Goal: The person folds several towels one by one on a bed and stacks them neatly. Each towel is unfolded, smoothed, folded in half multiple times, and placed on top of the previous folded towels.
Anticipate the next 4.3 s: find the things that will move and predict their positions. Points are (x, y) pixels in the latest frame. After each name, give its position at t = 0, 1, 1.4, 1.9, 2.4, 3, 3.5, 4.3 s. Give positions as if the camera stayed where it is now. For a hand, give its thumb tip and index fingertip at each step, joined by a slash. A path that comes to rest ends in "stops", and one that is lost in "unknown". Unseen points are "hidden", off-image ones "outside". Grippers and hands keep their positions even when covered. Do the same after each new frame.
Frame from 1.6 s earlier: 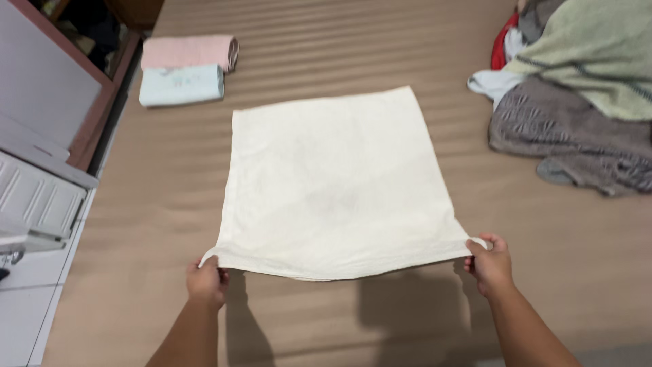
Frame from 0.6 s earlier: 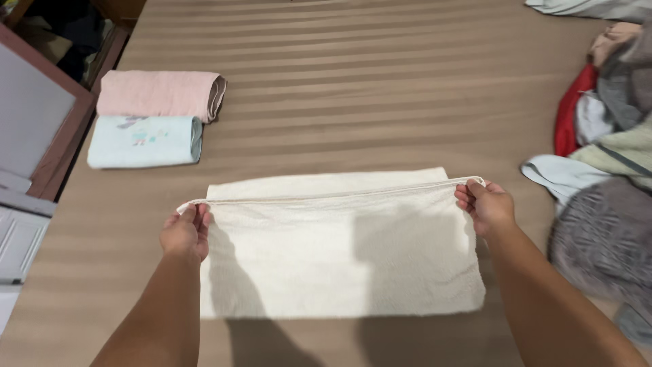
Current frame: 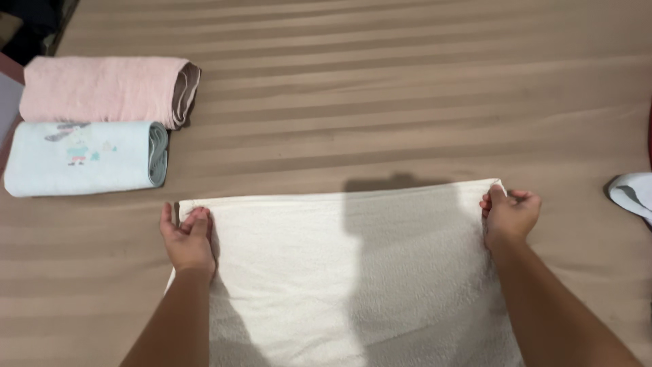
white towel: (346, 280) (327, 281) (340, 293) (338, 281) (331, 284) (321, 288) (317, 294) (297, 302)
left hand: (201, 218)/(170, 207) (209, 330)/(193, 297) (333, 307)/(321, 271) (310, 295)/(300, 260) (280, 310)/(269, 275) (365, 258)/(362, 232) (523, 281)/(520, 242) (357, 266)/(356, 215)
right hand: (495, 188)/(512, 191) (452, 318)/(466, 278) (361, 319)/(373, 277) (442, 289)/(461, 252) (420, 316)/(433, 275) (498, 348)/(511, 333) (497, 363)/(515, 333) outside

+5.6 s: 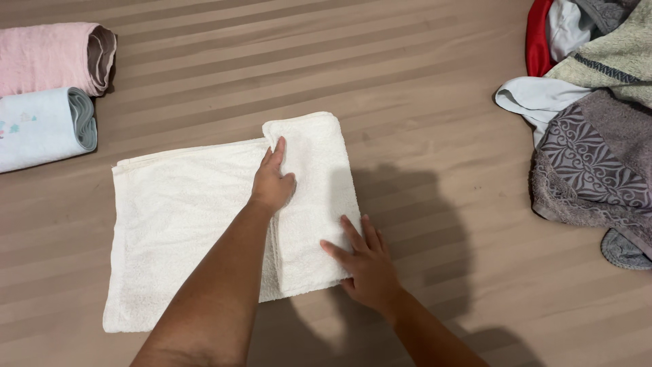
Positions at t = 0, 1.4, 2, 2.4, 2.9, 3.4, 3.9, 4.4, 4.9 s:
white towel: (232, 219) (235, 219) (201, 215) (207, 215) (204, 216) (171, 216) (154, 228) (144, 244) (106, 290)
left hand: (290, 178)/(281, 138) (325, 174)/(308, 124) (197, 197)/(170, 169) (203, 208)/(186, 178) (288, 199)/(263, 157) (218, 203)/(212, 142) (128, 244)/(110, 219) (109, 311)/(124, 287) outside/(107, 332)
right hand: (342, 275)/(321, 242) (330, 252)/(340, 218) (219, 283)/(216, 243) (226, 285)/(224, 246) (251, 266)/(286, 237) (216, 273)/(225, 234) (151, 293)/(156, 248) (153, 243)/(172, 231) (99, 319)/(147, 267)

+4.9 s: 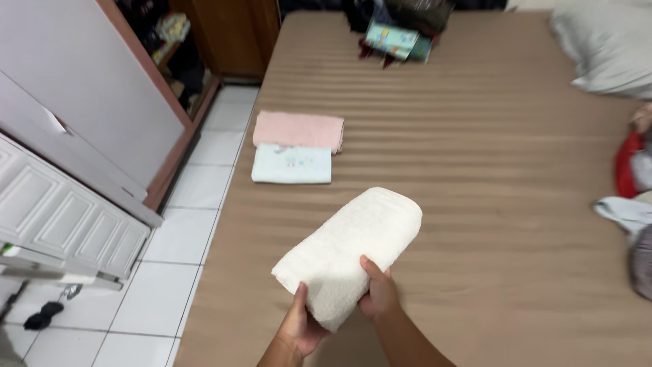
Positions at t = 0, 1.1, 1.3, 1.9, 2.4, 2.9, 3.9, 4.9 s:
white towel: (349, 253) outside outside outside (101, 315) (186, 217) (305, 155) (297, 141)
left hand: (300, 281)/(322, 286) outside outside outside outside (71, 208)/(97, 193) (262, 134)/(267, 134) (266, 132)/(266, 113)
right hand: (363, 260)/(371, 246) outside outside outside (182, 322)/(206, 287) (243, 231)/(261, 215) (341, 155)/(352, 155) (323, 136)/(332, 129)

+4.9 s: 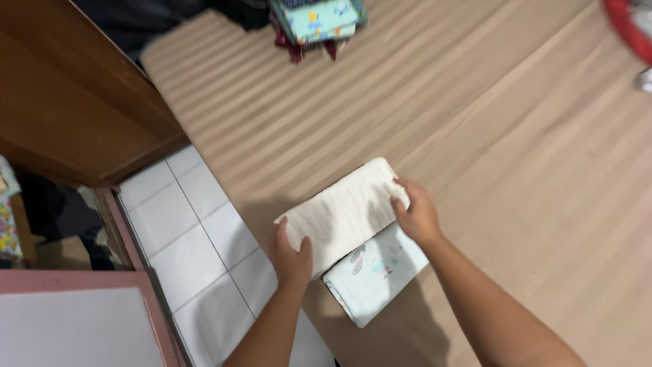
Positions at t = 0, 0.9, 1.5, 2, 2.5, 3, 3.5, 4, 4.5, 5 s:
white towel: (342, 214) (335, 198) stops
left hand: (307, 237)/(283, 215) outside outside unknown
right hand: (393, 195)/(394, 178) outside outside unknown

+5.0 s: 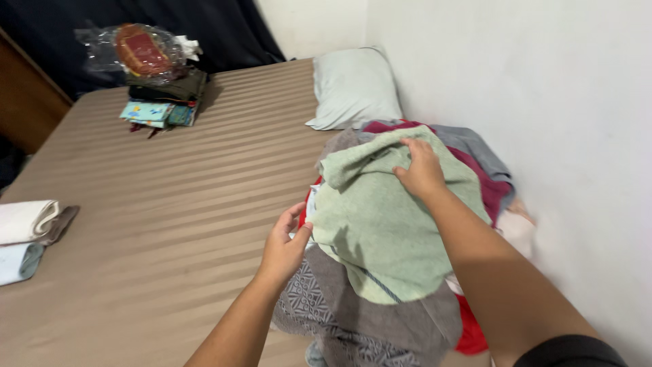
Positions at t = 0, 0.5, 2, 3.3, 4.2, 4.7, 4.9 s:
light green towel: (392, 216) (400, 213) outside outside outside outside outside
left hand: (310, 223)/(306, 204) (312, 237)/(300, 214) outside outside outside outside outside
right hand: (394, 170)/(402, 140) (394, 136)/(394, 129) outside outside (326, 231)/(312, 225) (321, 218)/(306, 208) (213, 271)/(204, 274)

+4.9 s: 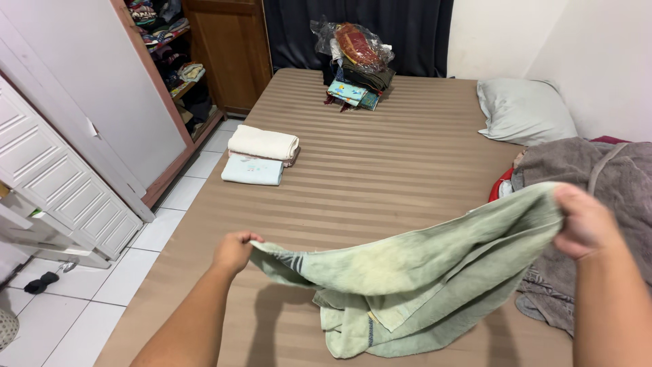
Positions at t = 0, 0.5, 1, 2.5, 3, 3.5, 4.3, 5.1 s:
light green towel: (407, 277) (366, 294) (365, 304) (374, 292) (361, 282) (382, 291) (378, 293) (386, 247)
left hand: (251, 245)/(260, 243) (274, 215)/(273, 207) (343, 220)/(346, 215) (261, 220)/(265, 213) (314, 196)/(320, 189) (366, 220)/(375, 220) (373, 228)/(372, 226) (344, 221)/(330, 204)
right hand: (557, 190)/(542, 193) (436, 244)/(431, 247) (356, 242)/(348, 240) (522, 256)/(520, 249) (433, 208)/(426, 207) (381, 226)/(384, 220) (378, 233)/(380, 223) (454, 156)/(449, 153)

